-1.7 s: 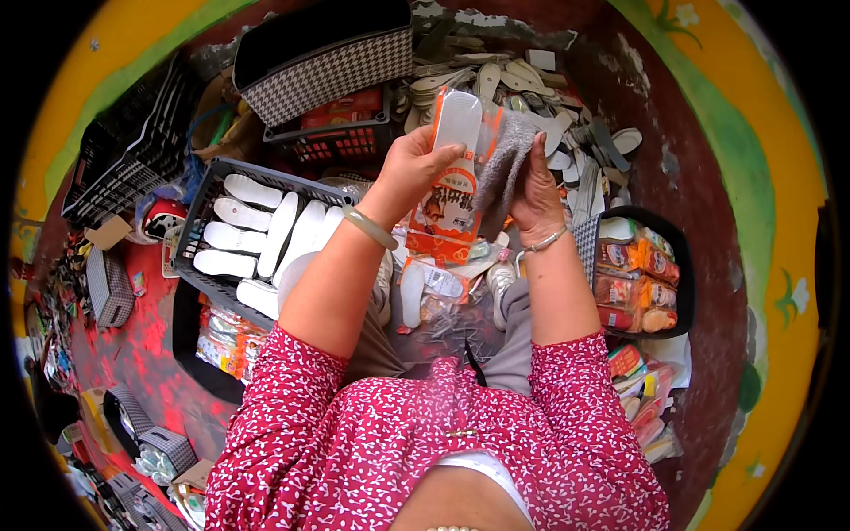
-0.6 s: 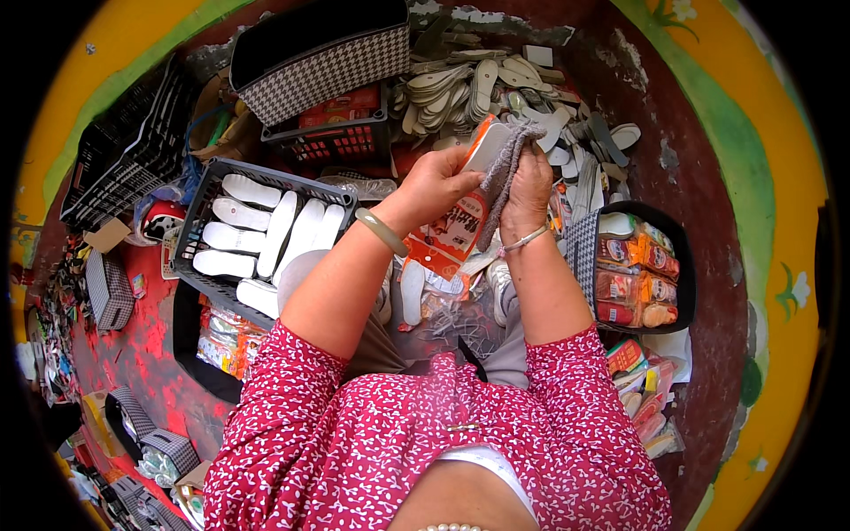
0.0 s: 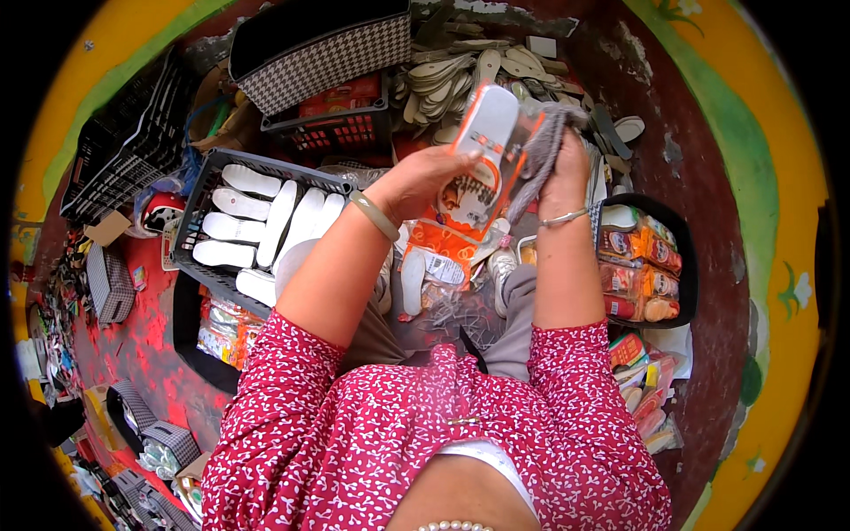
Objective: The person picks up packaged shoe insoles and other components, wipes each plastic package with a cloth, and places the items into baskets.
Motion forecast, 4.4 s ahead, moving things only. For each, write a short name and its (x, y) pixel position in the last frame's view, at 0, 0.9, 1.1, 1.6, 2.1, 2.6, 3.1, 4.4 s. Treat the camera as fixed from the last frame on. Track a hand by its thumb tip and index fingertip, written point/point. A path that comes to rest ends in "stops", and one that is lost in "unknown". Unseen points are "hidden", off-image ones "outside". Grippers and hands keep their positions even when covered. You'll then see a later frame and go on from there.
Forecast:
gray cloth: (542, 149) (408, 173) (403, 176) (526, 130) (456, 171) (469, 177) (474, 166) (476, 182)
white insoles in orange-trimmed plastic package: (475, 170) (393, 101) (378, 108) (372, 94) (427, 90) (407, 101) (354, 94) (335, 96)
left hand: (478, 148)/(492, 163) (370, 102)/(410, 96) (352, 97)/(394, 82) (341, 79)/(368, 60) (422, 94)/(449, 98) (387, 82)/(418, 79) (314, 83)/(331, 63) (302, 89)/(326, 72)
right hand: (556, 118)/(543, 114) (418, 187)/(406, 147) (420, 193)/(397, 161) (569, 127)/(539, 106) (455, 143)/(442, 136) (457, 157)/(447, 149) (499, 144)/(465, 139) (469, 161)/(461, 146)

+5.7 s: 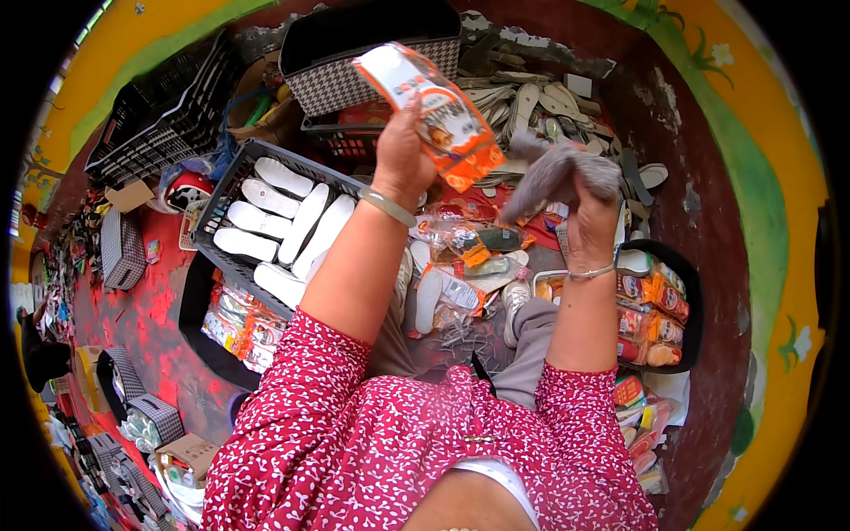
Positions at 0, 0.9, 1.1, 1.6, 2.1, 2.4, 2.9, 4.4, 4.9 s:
gray cloth: (558, 173) (544, 168) (575, 163) (536, 203) (570, 209) (560, 203) (537, 233) (514, 278) (553, 265)
white insoles in orange-trimmed plastic package: (432, 115) (515, 197) (517, 183) (511, 168) (525, 182) (522, 182) (210, 245) (239, 301) (232, 296)
left hand: (412, 92)/(434, 82) (530, 199)/(542, 178) (507, 202)/(523, 171) (509, 201)/(517, 149) (479, 131)/(499, 143) (500, 178)/(502, 178) (204, 273)/(207, 258) (259, 319)/(254, 313) (224, 297)/(225, 299)
right hand: (575, 166)/(572, 146) (524, 166)/(545, 129) (553, 159)/(561, 143) (546, 159)/(539, 153) (578, 163)/(566, 151) (571, 161)/(559, 152) (557, 197)/(542, 194) (519, 245)/(510, 248) (595, 229)/(564, 228)

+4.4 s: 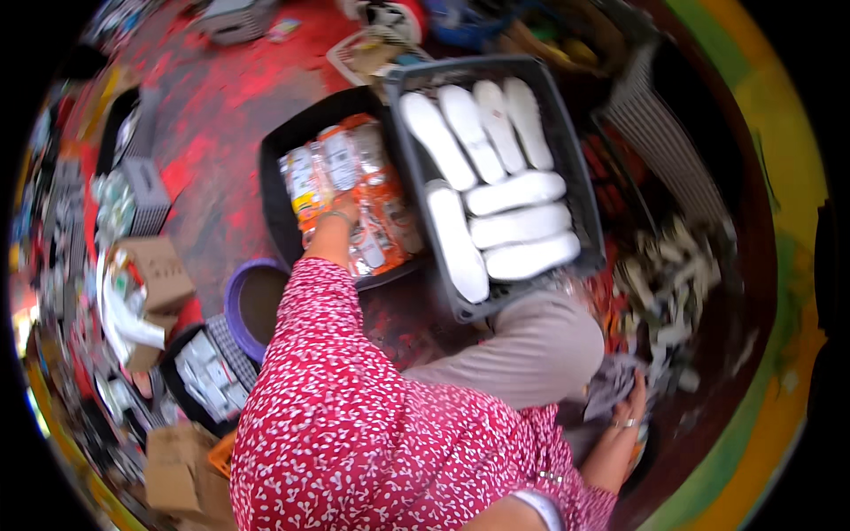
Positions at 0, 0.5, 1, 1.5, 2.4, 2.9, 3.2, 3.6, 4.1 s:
gray cloth: (611, 382) (655, 408) (638, 432) (636, 444) (638, 436) (687, 429) (693, 377) (724, 367) (706, 386)
beige and red insoles in orange plastic package: (566, 293) (566, 293) (566, 293) (566, 293) (656, 301) (699, 366) (709, 369) (690, 379) (699, 378)
left hand: (348, 201)/(346, 189) (350, 158)/(343, 159) (678, 243)/(675, 237) (585, 297)/(588, 284) (657, 303)/(657, 301) (704, 370)/(706, 358) (715, 347)/(717, 352) (715, 356)/(709, 360) (705, 381)/(717, 353)
right hand: (635, 367)/(626, 361) (688, 411)/(675, 394) (675, 438)/(665, 426) (666, 453)/(660, 442) (669, 438)/(661, 426) (697, 454)/(707, 419) (671, 371)/(707, 359) (719, 364)/(732, 349) (727, 400)/(726, 368)

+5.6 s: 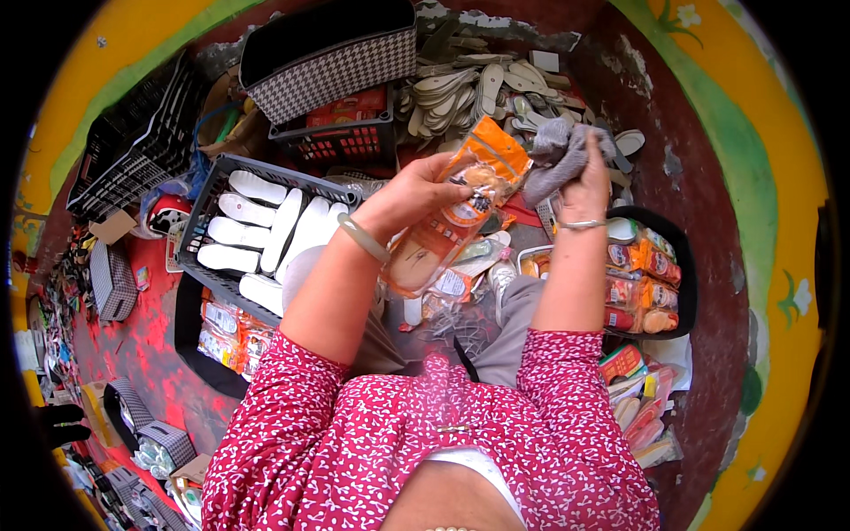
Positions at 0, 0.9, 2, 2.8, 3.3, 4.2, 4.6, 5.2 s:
gray cloth: (562, 157) (504, 177) (589, 175) (524, 172) (545, 156) (466, 186) (462, 202) (419, 218)
beige and red insoles in orange plastic package: (454, 210) (452, 236) (456, 182) (473, 198) (452, 179) (422, 155) (403, 145) (394, 129)
left hand: (474, 191)/(479, 163) (486, 213)/(493, 186) (458, 153)/(466, 136) (488, 179)/(491, 162) (453, 149)/(458, 136) (413, 127)/(417, 110) (382, 115)/(381, 97) (388, 117)/(390, 103)
right hand: (587, 131)/(577, 128) (494, 185)/(497, 161) (636, 152)/(592, 128) (529, 137)/(536, 136) (599, 134)/(551, 120) (438, 185)/(431, 169) (434, 207)/(432, 183) (448, 206)/(433, 169)

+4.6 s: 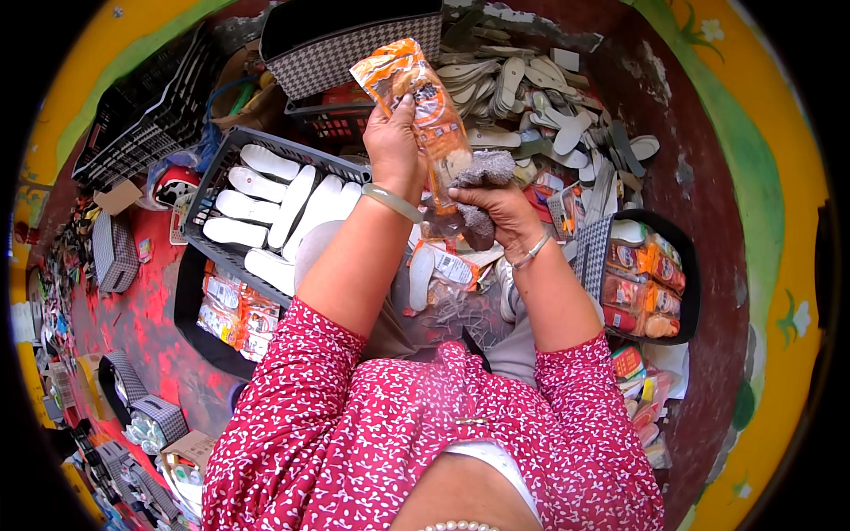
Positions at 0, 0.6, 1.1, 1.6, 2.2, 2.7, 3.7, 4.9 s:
gray cloth: (483, 189) (439, 201) (575, 154) (494, 156) (573, 160) (598, 165) (585, 159) (595, 162)
beige and red insoles in orange plastic package: (428, 126) (420, 110) (451, 134) (490, 163) (502, 179) (506, 175) (502, 212) (483, 151)
left hand: (409, 95)/(409, 77) (416, 97)/(417, 84) (437, 102)/(447, 79) (458, 120)/(499, 124) (491, 165)/(512, 125) (502, 182)/(523, 129) (509, 204)/(529, 175) (478, 143)/(494, 121)
right hand: (456, 191)/(454, 167) (469, 191)/(458, 152) (622, 168)/(578, 108) (469, 165)/(481, 118) (621, 132)/(574, 121) (670, 168)/(611, 113) (560, 142)/(565, 140) (656, 150)/(612, 123)

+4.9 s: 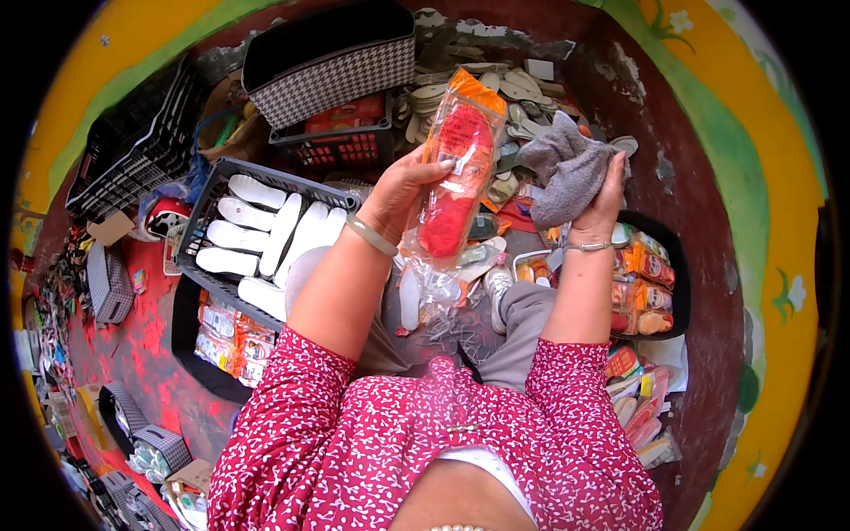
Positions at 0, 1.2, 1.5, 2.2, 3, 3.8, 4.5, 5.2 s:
gray cloth: (567, 169) (500, 213) (491, 185) (445, 218) (465, 213) (485, 215) (454, 173) (447, 195)
beige and red insoles in orange plastic package: (456, 170) (368, 130) (389, 120) (388, 115) (417, 114) (396, 124) (382, 126) (364, 127)
left hand: (450, 163)/(464, 140) (339, 116)/(346, 96) (371, 111)/(373, 80) (374, 113)/(373, 82) (454, 147)/(457, 134) (421, 126)/(426, 116) (430, 142)/(458, 137) (371, 122)/(408, 111)
right hand: (627, 150)/(581, 128) (526, 161)/(506, 164) (553, 148)/(486, 145) (467, 186)/(446, 152) (457, 184)/(458, 172) (472, 190)/(476, 182) (435, 177)/(455, 132) (433, 219)/(427, 181)

